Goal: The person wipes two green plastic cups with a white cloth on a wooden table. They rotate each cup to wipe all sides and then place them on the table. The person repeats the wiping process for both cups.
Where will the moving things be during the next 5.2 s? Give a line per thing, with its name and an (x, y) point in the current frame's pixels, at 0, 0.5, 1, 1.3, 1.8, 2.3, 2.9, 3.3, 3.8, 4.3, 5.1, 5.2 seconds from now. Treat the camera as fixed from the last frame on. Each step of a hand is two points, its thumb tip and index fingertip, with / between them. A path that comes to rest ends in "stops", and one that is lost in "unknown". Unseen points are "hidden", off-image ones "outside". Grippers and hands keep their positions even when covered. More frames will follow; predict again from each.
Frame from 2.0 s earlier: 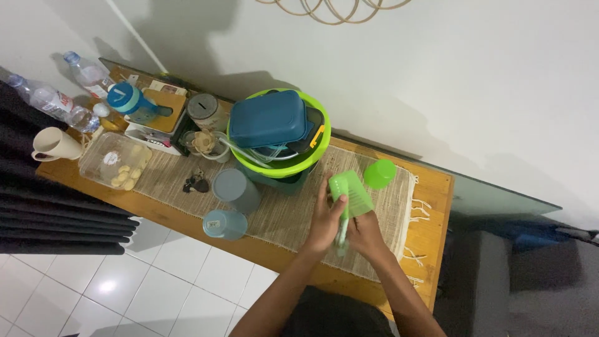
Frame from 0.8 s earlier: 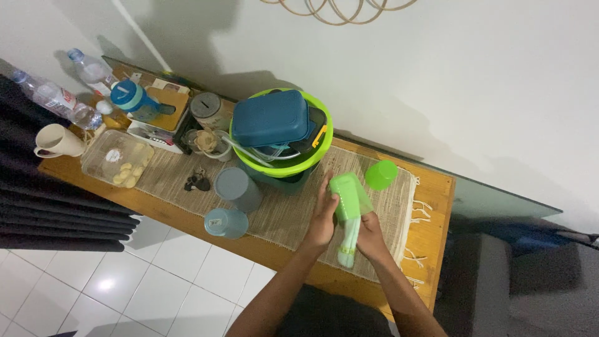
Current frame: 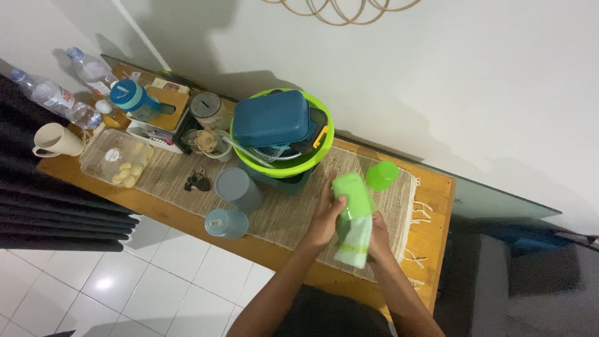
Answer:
white cloth with green stripe: (356, 232) (361, 232) (364, 232) (351, 231) (351, 233) (351, 231) (343, 229) (349, 232) (345, 228) stops
left hand: (348, 193)/(334, 173) (349, 194)/(336, 171) (354, 198)/(338, 174) (348, 195)/(337, 176) (341, 193)/(332, 179) (340, 193)/(340, 179) (348, 195)/(346, 188) (340, 192)/(337, 184) (349, 199)/(340, 188) (348, 193)/(331, 180) stops
right hand: (358, 212)/(354, 219) (365, 211)/(364, 217) (366, 207)/(363, 218) (354, 213)/(347, 206) (359, 216)/(350, 209) (353, 214)/(342, 208) (351, 212)/(340, 202) (346, 212)/(336, 202) (351, 211)/(338, 205) (346, 212)/(333, 211) (346, 209)/(336, 198) (345, 210)/(336, 197)

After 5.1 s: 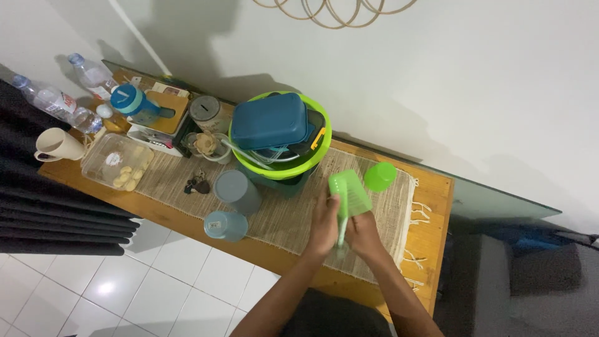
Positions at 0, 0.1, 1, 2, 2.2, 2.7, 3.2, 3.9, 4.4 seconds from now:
white cloth with green stripe: (343, 227) (341, 228) (341, 229) (342, 227) (352, 230) (354, 230) (351, 231) (357, 243) (358, 203)
left hand: (337, 195)/(328, 180) (345, 194)/(328, 180) (342, 199)/(336, 183) (348, 197)/(339, 184) (344, 193)/(339, 178) (343, 195)/(339, 178) (340, 195)/(335, 179) (345, 198)/(330, 176) (354, 211)/(335, 182)
right hand: (345, 211)/(334, 199) (344, 211)/(335, 199) (347, 211)/(337, 201) (351, 211)/(340, 202) (352, 206)/(338, 215) (349, 209)/(341, 211) (347, 214)/(340, 205) (363, 218)/(356, 221) (359, 215)/(352, 201)

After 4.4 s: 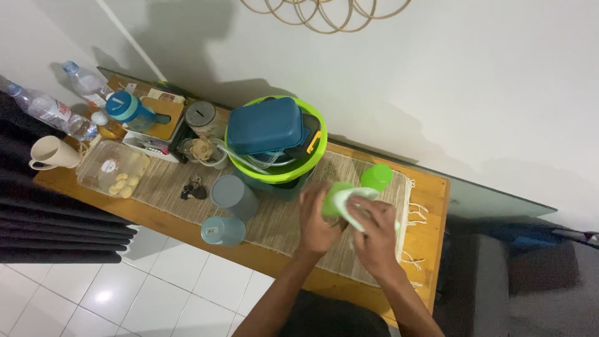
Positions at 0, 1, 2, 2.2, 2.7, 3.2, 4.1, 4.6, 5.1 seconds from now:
white cloth with green stripe: (354, 204) (347, 202) (344, 200) (346, 194) (348, 193) (346, 193) (348, 194) stops
right hand: (354, 216)/(348, 202) (341, 215)/(333, 198) (330, 217)/(324, 199) (349, 205)/(342, 188) (352, 204)/(343, 187) (351, 206)/(345, 189) (352, 207)/(346, 189) (352, 208)/(346, 191) (352, 214)/(346, 196)

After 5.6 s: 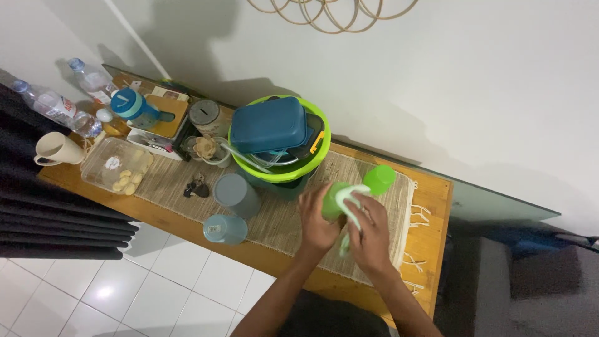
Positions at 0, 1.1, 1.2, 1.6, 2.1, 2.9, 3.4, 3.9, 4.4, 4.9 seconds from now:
pale green translucent cup: (337, 202) (337, 203) (338, 201) (335, 205) (335, 204) (336, 199) (335, 201) (340, 202) (347, 208) (348, 207)
white cloth with green stripe: (349, 200) (345, 199) (348, 195) (342, 198) (342, 197) (345, 202) (344, 201) (363, 214) (365, 222) (356, 215)
left hand: (343, 212)/(330, 182) (344, 214)/(335, 189) (345, 212)/(335, 186) (344, 213)/(336, 188) (343, 215)/(333, 189) (344, 211)/(331, 184) (342, 214)/(329, 186) (344, 213)/(318, 184) (345, 219)/(321, 196) (349, 223)/(331, 196)
right hand: (351, 215)/(345, 198) (343, 212)/(337, 194) (352, 208)/(347, 187) (340, 214)/(333, 193) (340, 216)/(334, 194) (344, 220)/(339, 201) (343, 221)/(337, 201) (371, 206)/(364, 191) (377, 214)/(370, 199) (358, 224)/(355, 207)

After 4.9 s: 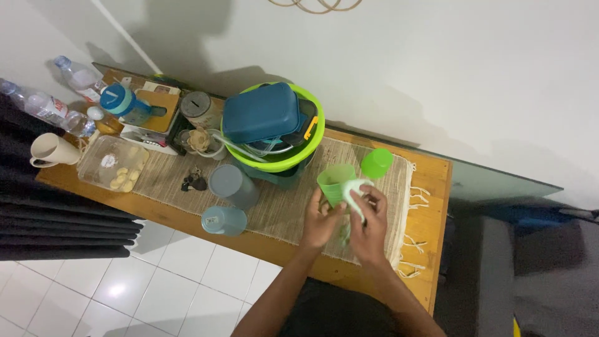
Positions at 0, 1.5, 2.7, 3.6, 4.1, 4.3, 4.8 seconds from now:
pale green translucent cup: (338, 185) (404, 170) (460, 150) stops
bright green plastic cup: (376, 163) (376, 163) (376, 163) (330, 175) (338, 180) (345, 183) (347, 182)
white cloth with green stripe: (354, 197) (357, 236) (357, 236) (349, 226) (367, 208) (356, 188) (366, 187)
left hand: (348, 205)/(329, 180) (376, 206)/(365, 178) (366, 189)/(367, 173) (317, 179)/(312, 171) (335, 184)/(325, 173) (353, 190)/(337, 173) (339, 183)/(337, 172)
right hand: (355, 206)/(351, 189) (393, 203)/(397, 186) (394, 198)/(410, 177) (355, 214)/(359, 198) (376, 203)/(377, 195) (355, 208)/(352, 190) (376, 196)/(363, 179)

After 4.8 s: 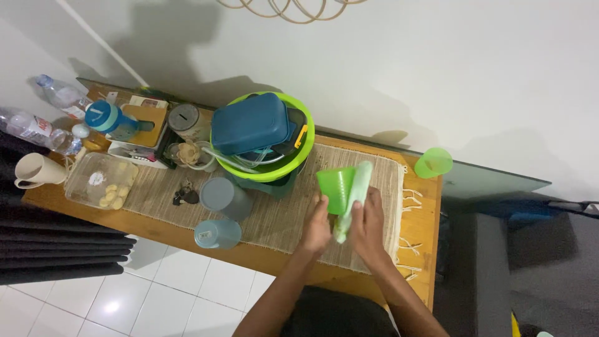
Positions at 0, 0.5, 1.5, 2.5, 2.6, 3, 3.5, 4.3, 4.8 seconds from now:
bright green plastic cup: (336, 189) (333, 187) (333, 184) (327, 184) stops
white cloth with green stripe: (355, 195) (351, 193) (350, 194) (342, 185) stops
left hand: (328, 191)/(327, 179) (329, 181)/(329, 172) (322, 182)/(322, 169) (324, 183)/(324, 171) (327, 186)/(325, 174) (323, 179)/(314, 164) (326, 186)/(327, 172) (328, 181)/(328, 170) (321, 181)/(322, 167)
right hand: (365, 203)/(352, 186) (354, 200)/(352, 179) (357, 192)/(356, 167) (342, 199)/(336, 179) (342, 199)/(339, 178) (341, 199)/(338, 178) (345, 199)/(343, 175) (341, 197)/(338, 175) (346, 196)/(346, 172)

